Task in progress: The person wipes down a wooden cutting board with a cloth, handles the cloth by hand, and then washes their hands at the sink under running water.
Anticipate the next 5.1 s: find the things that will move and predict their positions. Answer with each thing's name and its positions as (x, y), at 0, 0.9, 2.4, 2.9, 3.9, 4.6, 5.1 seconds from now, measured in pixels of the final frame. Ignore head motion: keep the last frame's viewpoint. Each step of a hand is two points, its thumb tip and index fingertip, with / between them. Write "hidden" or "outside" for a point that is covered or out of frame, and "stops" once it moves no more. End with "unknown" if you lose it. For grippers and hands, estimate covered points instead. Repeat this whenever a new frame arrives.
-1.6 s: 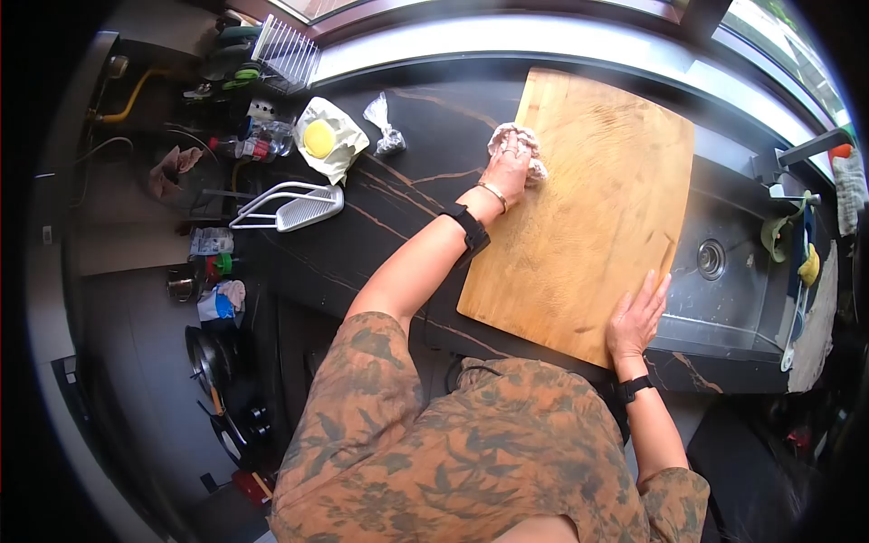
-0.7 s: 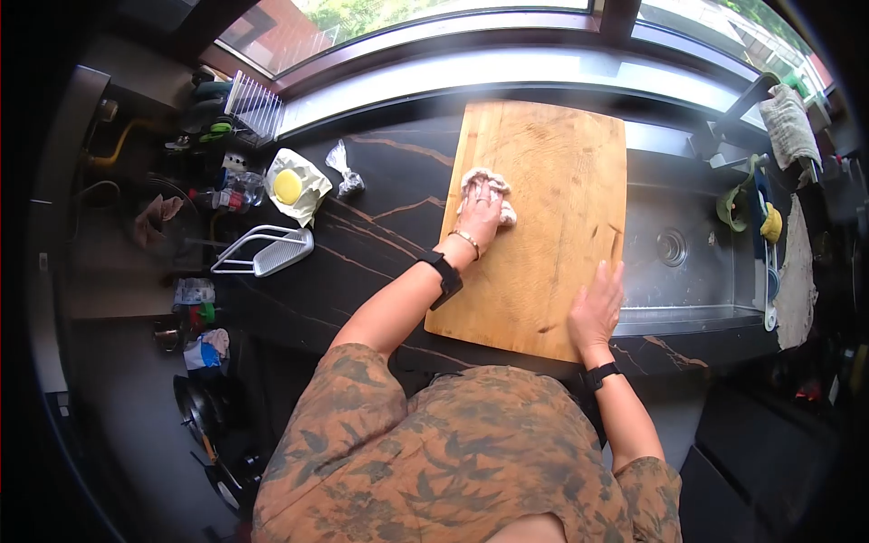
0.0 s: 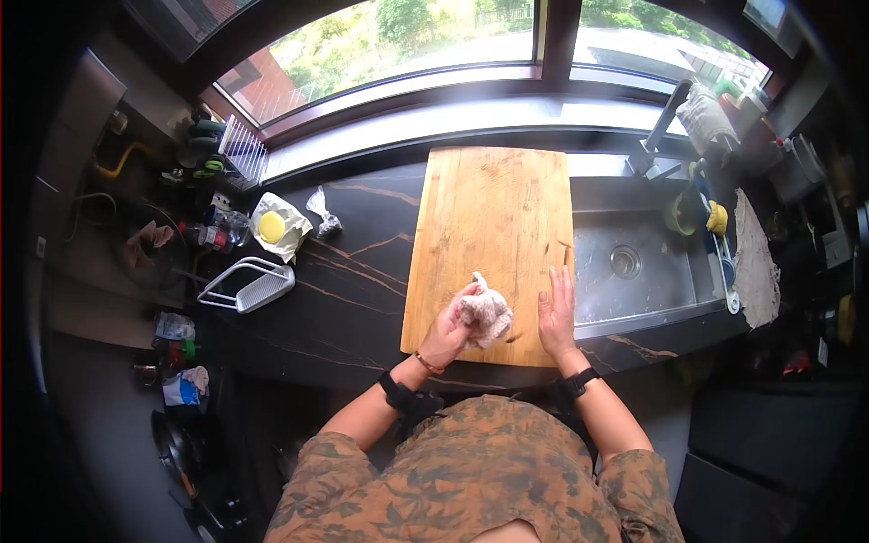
white and pink cloth: (483, 312) (549, 284) (594, 291) (551, 292) (537, 160) (548, 352) (544, 223)
left hand: (480, 318)/(488, 296) (461, 341)/(419, 308) (458, 340)/(417, 307) unknown
right hand: (538, 295)/(553, 270) (550, 303)/(551, 275) (609, 299)/(599, 269) (567, 315)/(554, 296) (551, 160)/(545, 156) (563, 365)/(558, 360) (559, 223)/(555, 220)

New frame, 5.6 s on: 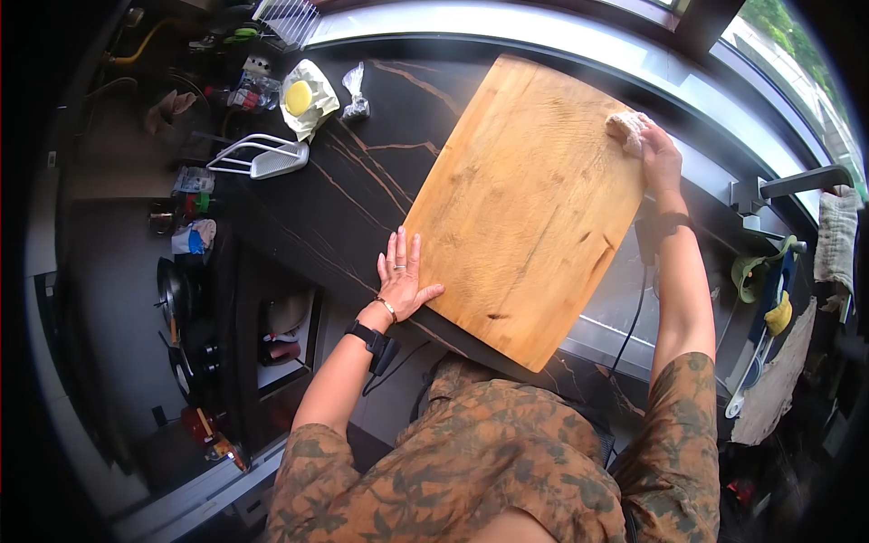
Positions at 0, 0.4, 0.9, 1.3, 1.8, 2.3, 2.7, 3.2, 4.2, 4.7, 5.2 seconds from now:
white and pink cloth: (629, 132) (554, 261) (478, 325) (388, 268) (509, 343) (543, 197) (492, 266) (498, 223) (432, 282) (469, 236) (433, 241)
wooden cutting board: (527, 209) (524, 221) (496, 217) (496, 217) (505, 211) (508, 215) (508, 211) (508, 207) (505, 216) (524, 208) (527, 207)
left hand: (443, 291)/(415, 236) (445, 288)/(415, 234) (361, 241)/(379, 229) (354, 233)/(383, 228) (403, 249)/(396, 231) (432, 273)/(398, 231) unknown
right hand: (643, 141)/(642, 133) (572, 279)/(569, 274) (491, 348)/(475, 336) (392, 287)/(375, 278) (523, 364)/(511, 354) (559, 211)/(547, 194) (499, 291)/(492, 276) (513, 232)/(500, 224) (446, 291)/(441, 279) (565, 271)/(588, 246) (562, 272)/(591, 251)

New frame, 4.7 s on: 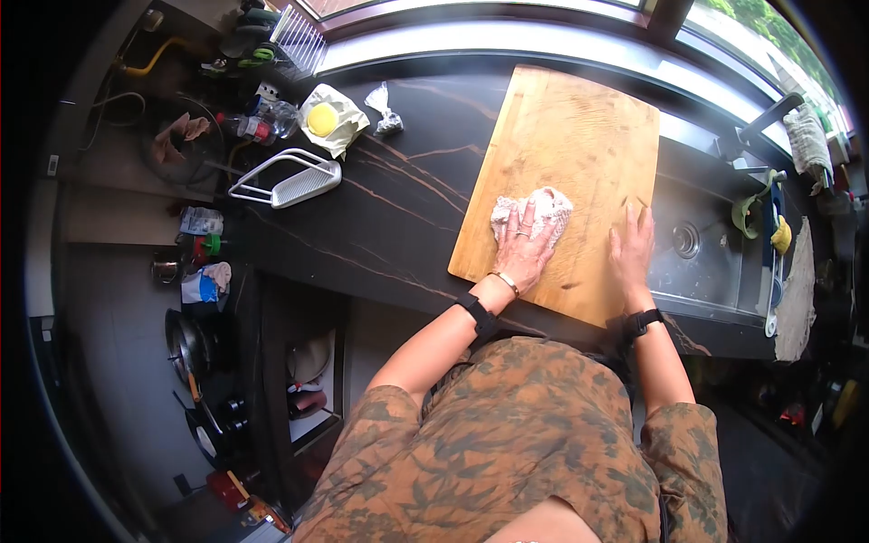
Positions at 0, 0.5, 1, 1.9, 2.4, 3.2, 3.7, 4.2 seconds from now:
white and pink cloth: (532, 216) (495, 230) (525, 115) (495, 239) (530, 192) (529, 112) (543, 269) (565, 147)
left hand: (548, 251)/(551, 222) (501, 256)/(507, 228) (526, 135)/(536, 113) (495, 272)/(509, 247) (525, 213)/(538, 188) (533, 136)/(543, 120) (543, 305)/(558, 284) (570, 160)/(572, 142)

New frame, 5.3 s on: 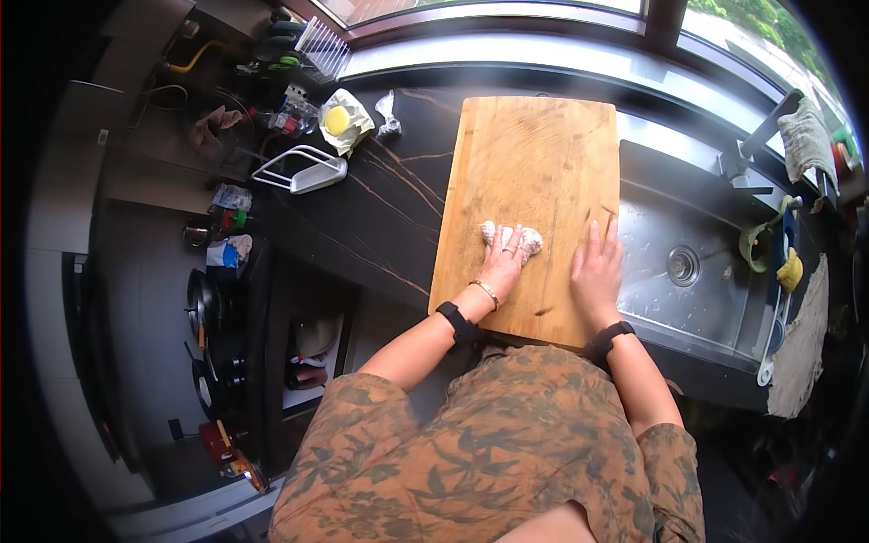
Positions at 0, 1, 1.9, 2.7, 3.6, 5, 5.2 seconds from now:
white and pink cloth: (511, 239) (583, 286) (600, 127) (597, 256) (608, 258) (603, 103) (602, 108)
wooden cutting board: (531, 214) (533, 218) (532, 202) (533, 210) (546, 198) (544, 188) (543, 188)
left hand: (515, 263)/(523, 240) (500, 265)/(464, 220) (489, 246)/(453, 210) (488, 247)/(457, 213) (509, 228)/(477, 201) stops
right hand: (580, 254)/(596, 225) (581, 311)/(575, 290) (608, 140)/(599, 119) (595, 282)/(596, 256) (608, 286)/(602, 263) (614, 109)/(604, 95) (611, 120)/(601, 108)

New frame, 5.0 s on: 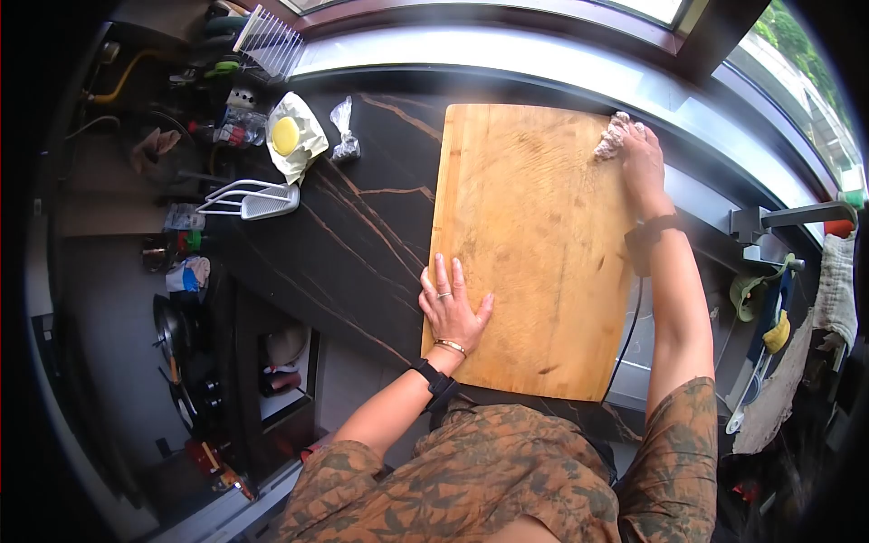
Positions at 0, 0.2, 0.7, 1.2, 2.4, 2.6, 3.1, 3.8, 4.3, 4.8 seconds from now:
white and pink cloth: (615, 136) (613, 143) (599, 333) (521, 384) (486, 387) (578, 397) (468, 375) (570, 376) (558, 383) (599, 261)
wooden cutting board: (534, 247) (533, 249) (534, 262) (532, 267) (528, 287) (529, 279) (527, 281) (521, 285) (531, 277) (531, 268)
left hand: (488, 295)/(453, 259) (487, 295)/(453, 259) (489, 293)/(453, 260) (488, 288)/(453, 258) (422, 353)/(413, 336) (436, 350)/(418, 325) (435, 349)/(418, 321) (430, 361)/(408, 337) (476, 335)/(452, 302) (475, 336)/(452, 301)
right hand: (628, 146)/(617, 126) (622, 160)/(612, 142) (609, 355)/(599, 340) (524, 400)/(500, 388) (501, 404)/(477, 399) (591, 415)/(568, 409) (463, 393)/(451, 385) (573, 398)/(561, 386) (570, 406)/(563, 388) (607, 277)/(617, 247)

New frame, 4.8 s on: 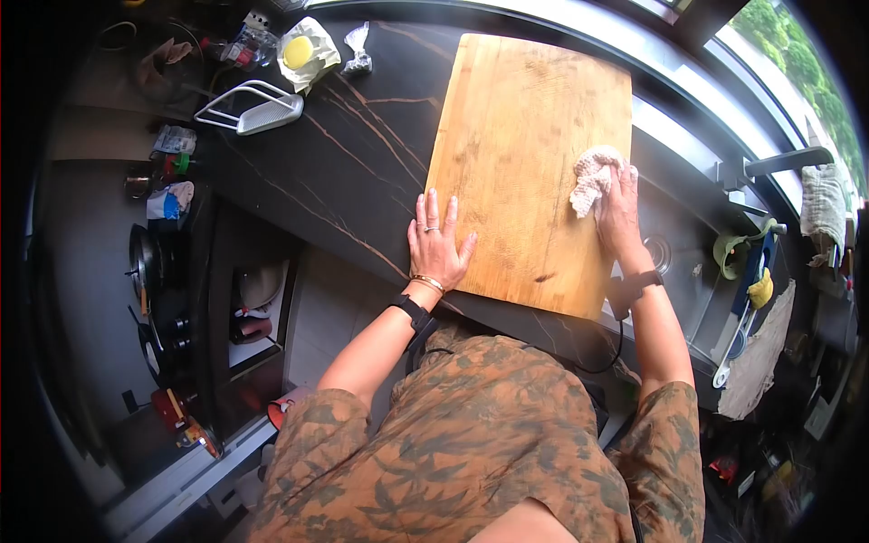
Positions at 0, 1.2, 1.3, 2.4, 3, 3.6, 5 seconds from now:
white and pink cloth: (595, 178) (610, 236) (613, 214) (615, 214) (598, 298) (588, 284) (598, 87)
right hand: (603, 195)/(613, 165) (607, 224)/(619, 232) (611, 202)/(623, 212) (609, 215)/(621, 225) (586, 304)/(602, 303) (624, 292)/(653, 267) (592, 90)/(611, 71)

